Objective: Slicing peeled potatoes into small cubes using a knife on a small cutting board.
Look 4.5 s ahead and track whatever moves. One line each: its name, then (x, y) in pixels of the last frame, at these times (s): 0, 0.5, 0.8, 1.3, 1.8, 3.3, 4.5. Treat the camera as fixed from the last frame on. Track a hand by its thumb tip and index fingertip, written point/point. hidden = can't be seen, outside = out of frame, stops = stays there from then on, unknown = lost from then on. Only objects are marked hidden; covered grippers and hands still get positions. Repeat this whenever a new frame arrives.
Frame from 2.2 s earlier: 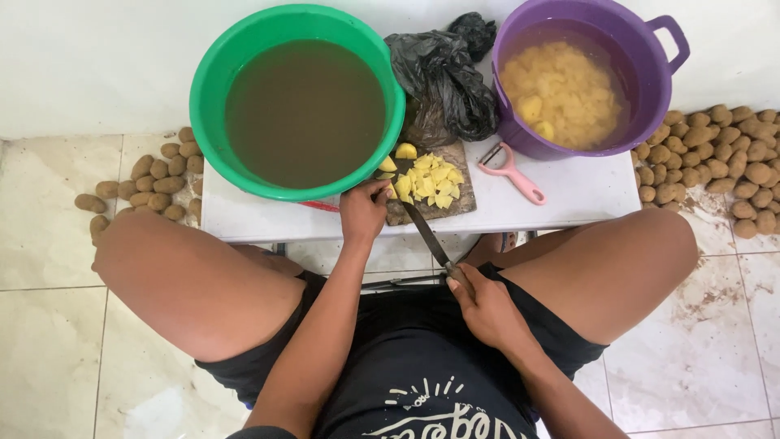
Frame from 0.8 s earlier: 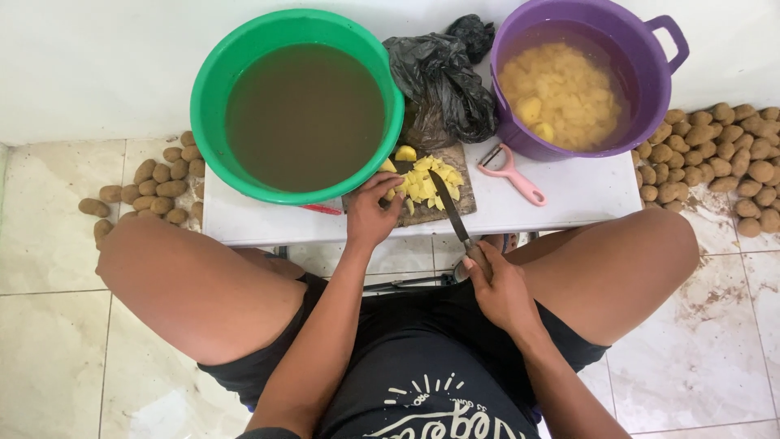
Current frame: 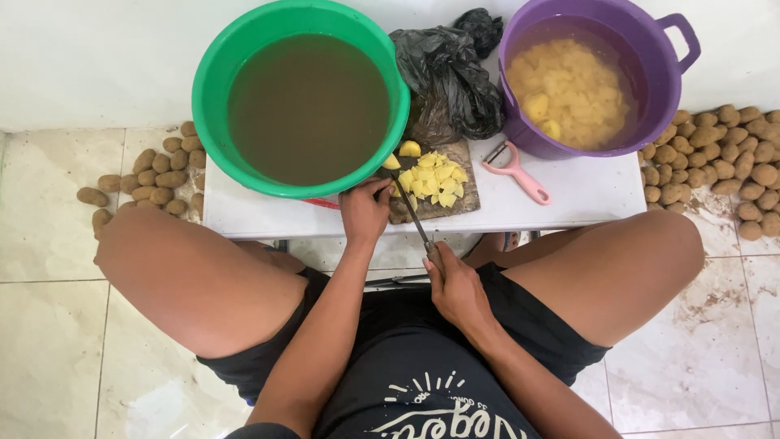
kitchen knife: (420, 229) (417, 229) (417, 227) (432, 240) (417, 229) (426, 235) (437, 241)
right hand: (428, 262)/(438, 241) (425, 262)/(434, 241) (420, 257)/(431, 236) (447, 282)/(455, 261) (426, 266)/(437, 245) (436, 271)/(446, 252) (453, 275)/(461, 260)

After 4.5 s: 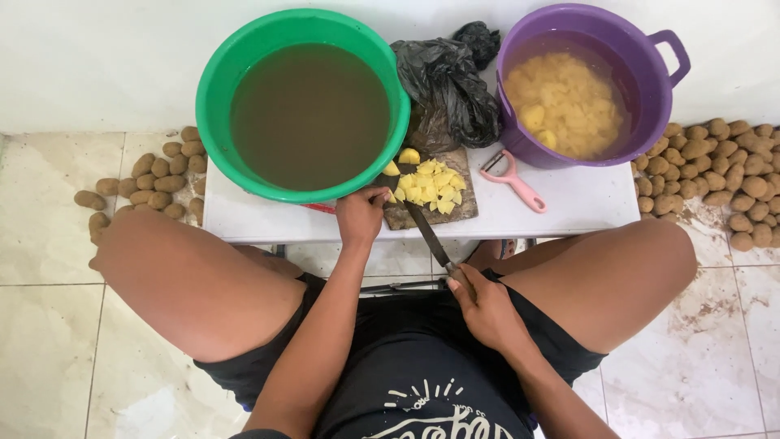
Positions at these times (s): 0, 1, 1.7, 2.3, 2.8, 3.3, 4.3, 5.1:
kitchen knife: (436, 248) (416, 238) (420, 236) (416, 236) (411, 233) (432, 250) (414, 236) (437, 247)
right hand: (453, 281)/(460, 266) (425, 270)/(434, 247) (436, 274)/(443, 251) (428, 272)/(436, 251) (416, 262)/(428, 241) (448, 279)/(455, 267) (426, 273)/(435, 251) (449, 280)/(458, 264)

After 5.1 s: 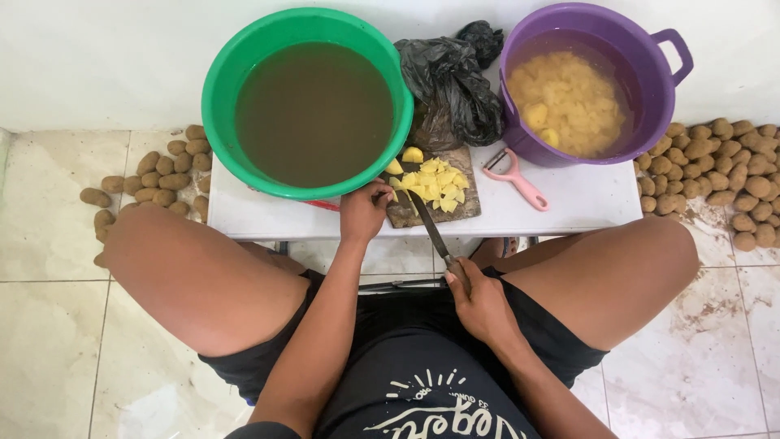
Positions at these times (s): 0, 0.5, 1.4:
kitchen knife: (439, 243) (418, 230) (422, 234)
right hand: (451, 275)/(460, 260) (431, 261)/(440, 243) (432, 272)/(441, 253)

